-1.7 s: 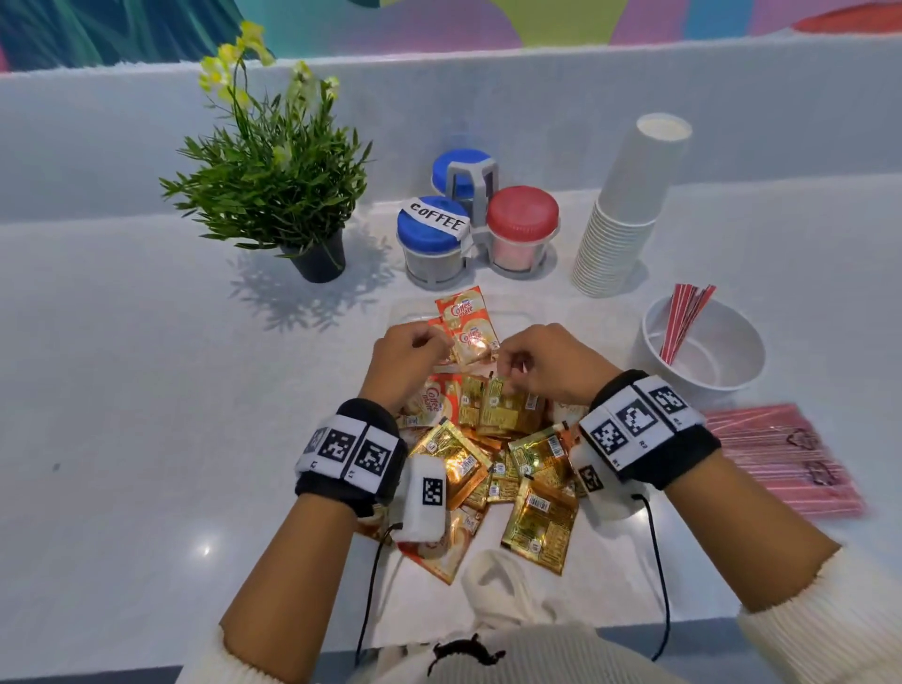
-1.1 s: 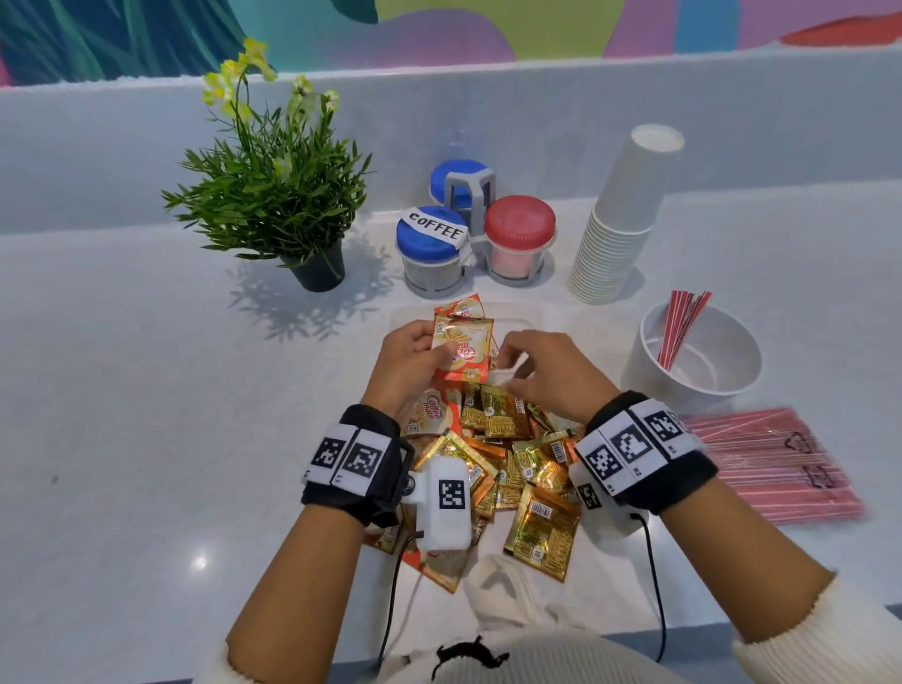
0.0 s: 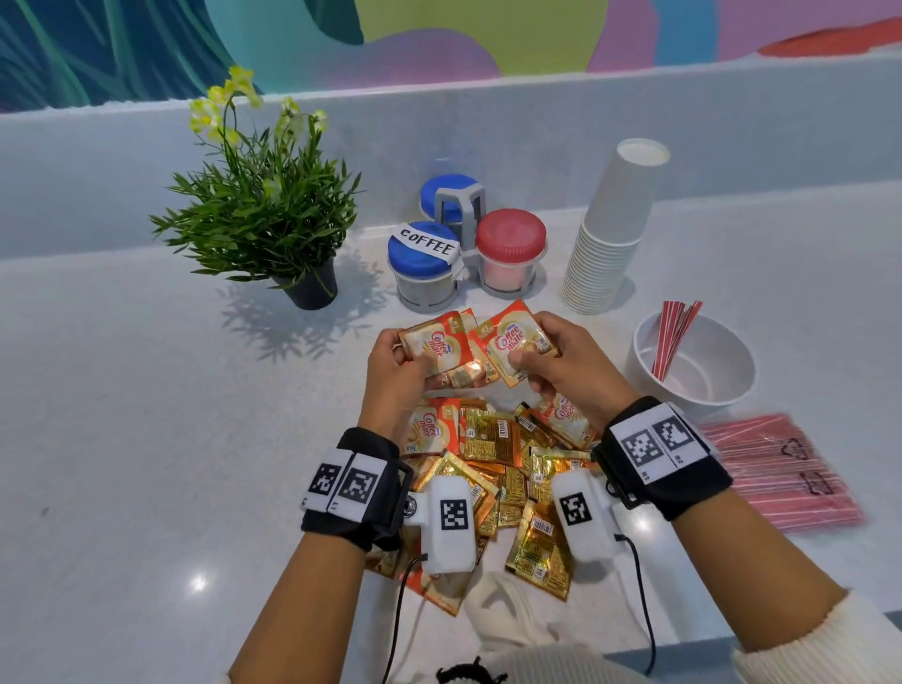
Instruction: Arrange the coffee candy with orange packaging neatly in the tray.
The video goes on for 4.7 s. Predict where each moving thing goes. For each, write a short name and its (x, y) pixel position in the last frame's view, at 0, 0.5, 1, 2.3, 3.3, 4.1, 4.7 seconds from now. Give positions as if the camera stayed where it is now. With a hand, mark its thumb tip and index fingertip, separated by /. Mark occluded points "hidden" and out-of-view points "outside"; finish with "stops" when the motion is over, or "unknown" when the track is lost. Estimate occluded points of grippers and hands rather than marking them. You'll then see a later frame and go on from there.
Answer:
orange Coffee-mate sachet: (437, 344) (436, 329) (427, 309) (412, 318) (392, 316) (366, 328) (406, 307)
orange Coffee-mate sachet: (512, 341) (480, 326) hidden hidden hidden hidden hidden
orange Coffee-mate sachet: hidden hidden (468, 363) (457, 332) hidden hidden hidden
orange Coffee-mate sachet: hidden hidden hidden (425, 367) (425, 367) (435, 314) hidden
left hand: (433, 355)/(426, 336) (442, 342)/(431, 330) (433, 316)/(446, 308) (414, 320)/(423, 312) (385, 314)/(400, 310) (358, 325)/(370, 323) (394, 295)/(397, 292)
right hand: (508, 354)/(506, 336) (479, 327)/(475, 332) (456, 308)/(449, 310) (456, 311)/(456, 319) (428, 321)/(419, 325) (441, 318)/(439, 316) (412, 322)/(419, 303)

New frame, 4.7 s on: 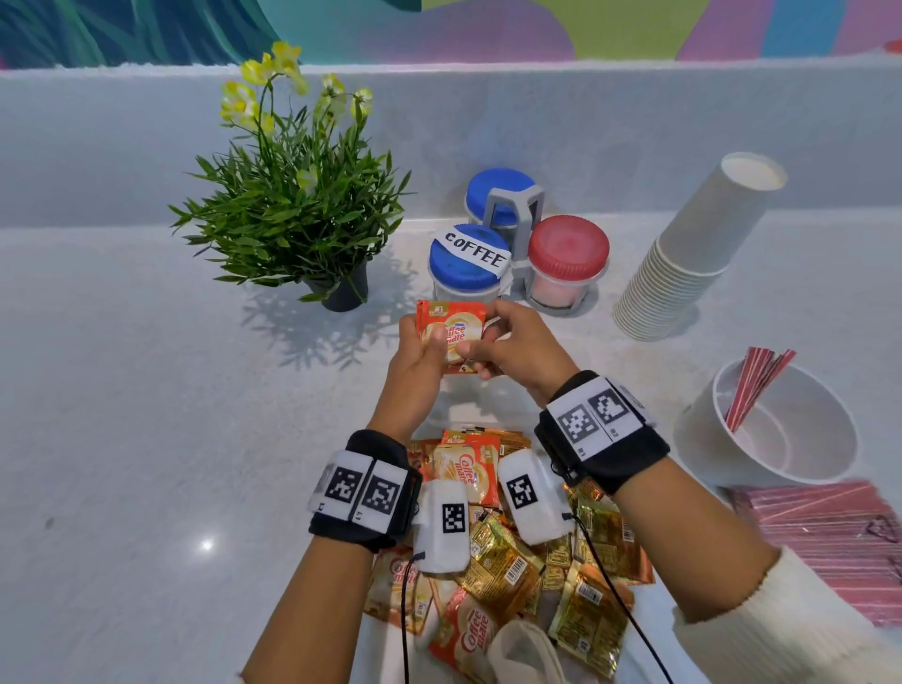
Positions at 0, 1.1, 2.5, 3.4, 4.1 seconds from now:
orange Coffee-mate sachet: (454, 334) (456, 360) (456, 340) stops
orange Coffee-mate sachet: (467, 470) (467, 470) (469, 431) (412, 387) (420, 408)
orange Coffee-mate sachet: hidden hidden (477, 490) (488, 467) hidden
left hand: (440, 316)/(442, 311) (454, 383)/(431, 352) (469, 440)/(457, 433) (411, 381)/(416, 370) (418, 399)/(418, 391)
right hand: (456, 345)/(463, 323) (481, 361)/(465, 358) (487, 397)/(481, 385) (496, 432)/(498, 430) (462, 517)/(472, 481)

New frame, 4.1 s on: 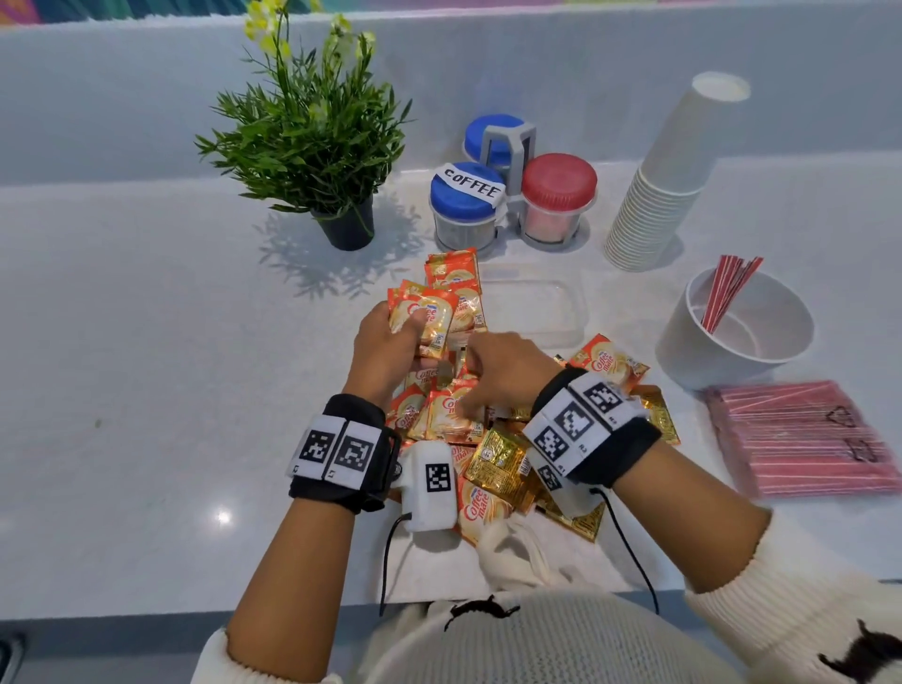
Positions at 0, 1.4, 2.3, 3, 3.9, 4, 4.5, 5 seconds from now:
orange Coffee-mate sachet: (423, 316) (447, 271) (459, 295) (459, 298) (474, 298) stops
orange Coffee-mate sachet: hidden (482, 416) (482, 416) (482, 416) (482, 416) (480, 421) (495, 350) (490, 331)
left hand: (421, 306)/(421, 306) (445, 271)/(437, 251) (466, 306)/(443, 273) (470, 324)/(446, 278) (465, 351)/(470, 355) (467, 354)/(471, 361) (502, 360)/(501, 349) (504, 333)/(492, 309)
right hand: (461, 410)/(470, 377) (467, 267)/(458, 263) (475, 287)/(477, 286) (463, 314)/(462, 271) (478, 432)/(496, 394) (479, 427)/(497, 398) (506, 342)/(520, 328) (544, 392)/(540, 378)

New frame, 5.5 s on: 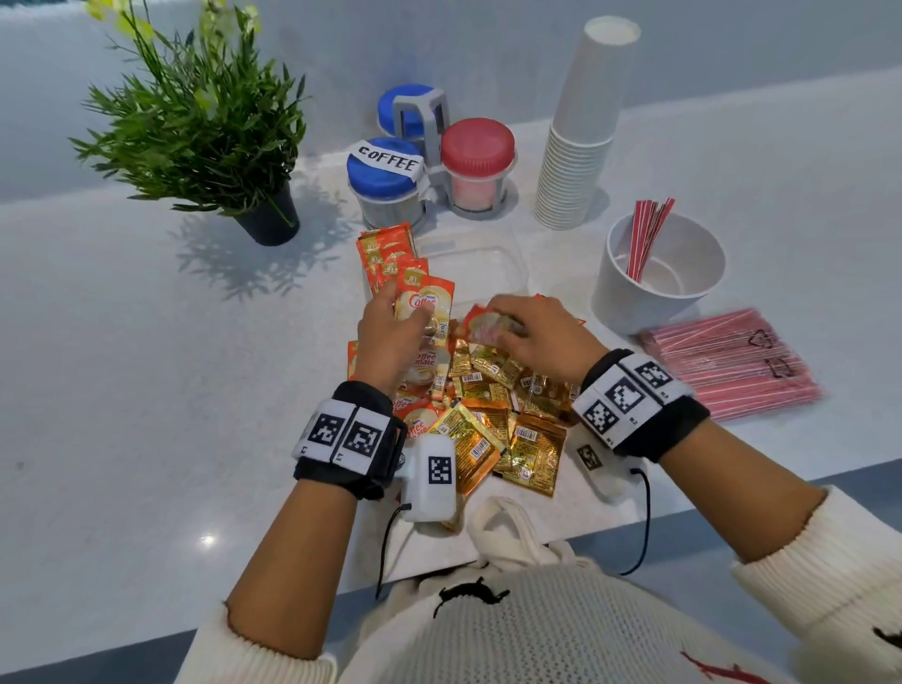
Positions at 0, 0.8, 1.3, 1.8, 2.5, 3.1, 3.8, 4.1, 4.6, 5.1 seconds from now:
orange Coffee-mate sachet: (424, 305) (413, 301) (410, 297) (408, 280) (408, 282) (396, 285) stops
orange Coffee-mate sachet: (489, 326) (461, 317) (438, 306) hidden hidden hidden hidden hidden hidden hidden
orange Coffee-mate sachet: hidden hidden hidden (427, 365) (427, 365) (427, 365) (427, 365) (427, 365) (428, 359) (427, 314)
left hand: (437, 296)/(422, 275) (447, 307)/(434, 284) (425, 288)/(429, 275) (402, 264)/(402, 250) (392, 291)/(377, 261) (410, 300)/(366, 257) (400, 296)/(350, 257) (375, 296)/(380, 293) (418, 353)/(418, 348) (432, 325)/(430, 307)
right hand: (495, 328)/(483, 323) (452, 289)/(452, 293) (432, 282)/(441, 282) (413, 292)/(420, 276) (419, 285)/(423, 278) (403, 295)/(399, 251) (410, 285)/(424, 231) (424, 320)/(423, 308) (434, 377)/(437, 346) (449, 296)/(439, 294)

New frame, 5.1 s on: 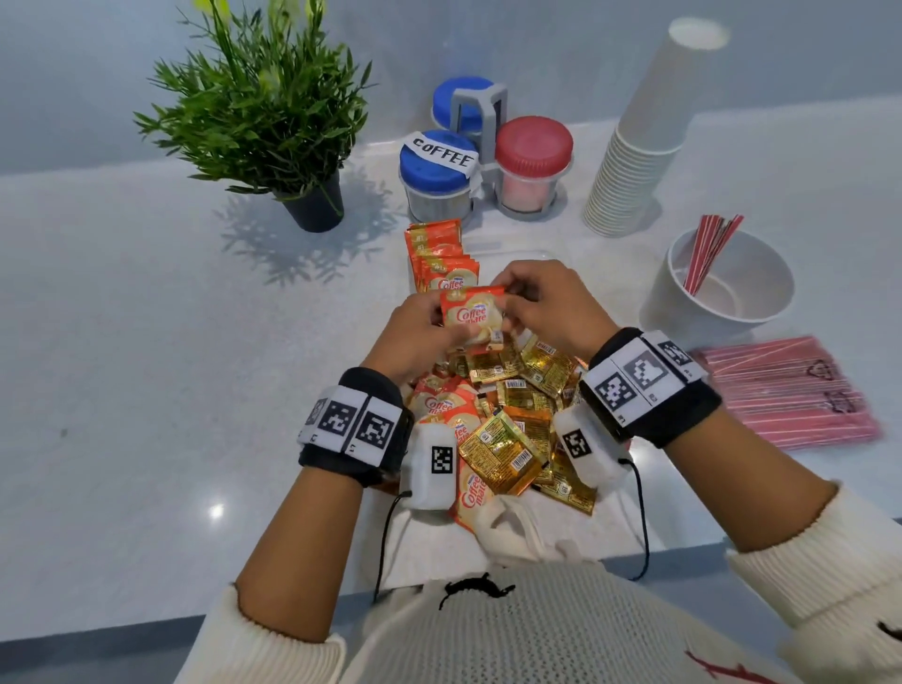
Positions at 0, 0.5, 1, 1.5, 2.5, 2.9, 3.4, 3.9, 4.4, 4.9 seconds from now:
orange Coffee-mate sachet: (474, 316) (445, 299) (457, 296) (435, 293) (449, 286) (443, 274) hidden hidden hidden hidden
orange Coffee-mate sachet: hidden hidden hidden hidden (501, 297) (486, 284) (513, 241) (490, 253) stops
left hand: (478, 327)/(477, 308) (443, 296)/(447, 286) (466, 289)/(481, 291) (434, 293)/(442, 283) (462, 280)/(470, 275) (479, 263)/(479, 253) (488, 258)/(425, 207) (476, 269)/(425, 222) (485, 265)/(424, 217) (439, 280)/(441, 277)
right hand: (498, 299)/(488, 296) (505, 366)/(470, 326) (505, 322)/(510, 305) (490, 333)/(483, 312) (500, 284)/(505, 284) (491, 272)/(503, 256) (517, 232)/(527, 227) (501, 232)/(505, 210) (507, 234)/(505, 194) (467, 336)/(479, 324)

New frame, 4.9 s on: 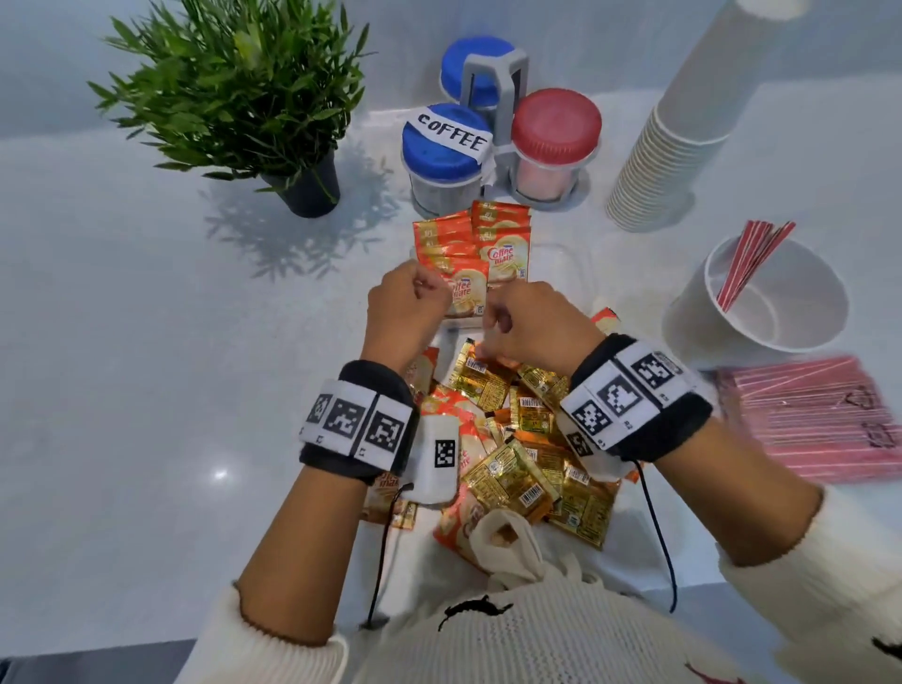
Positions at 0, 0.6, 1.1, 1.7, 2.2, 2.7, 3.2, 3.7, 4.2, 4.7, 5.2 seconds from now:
orange Coffee-mate sachet: (478, 378) (477, 326) (449, 354) (435, 355) (452, 340) (485, 339) (500, 328) (507, 307) (525, 317) (515, 320) (517, 321)
orange Coffee-mate sachet: hidden hidden hidden hidden (529, 399) (547, 361) (544, 323) (547, 345) (565, 331) hidden hidden
orange Coffee-mate sachet: (618, 344) (618, 344) (618, 344) (618, 344) (618, 344) (618, 344) (618, 344) (618, 344) (618, 344) (618, 344) (581, 360)
gold sachet: (510, 481) (510, 481) (500, 497) hidden hidden hidden hidden hidden hidden hidden hidden
gold sachet: (581, 505) (581, 505) (581, 505) (569, 486) (584, 486) stops
left hand: (444, 284)/(446, 281) (452, 289)/(469, 329) (430, 358)/(437, 334) (416, 352)/(429, 339) (434, 337)/(444, 328) (474, 333)/(491, 322) (517, 336)/(514, 320) (518, 319)/(514, 303) (558, 336)/(562, 318) (528, 332)/(515, 308) (523, 333)/(523, 308)
right hand: (473, 347)/(487, 334) (492, 332)/(495, 324) (471, 488)/(479, 444) (489, 464)/(473, 366) (526, 428)/(515, 391) (546, 347)/(541, 346) (562, 331)/(582, 333) (567, 337)/(568, 338) (582, 342)/(592, 356) (547, 462)/(534, 396) (584, 353)/(608, 373)

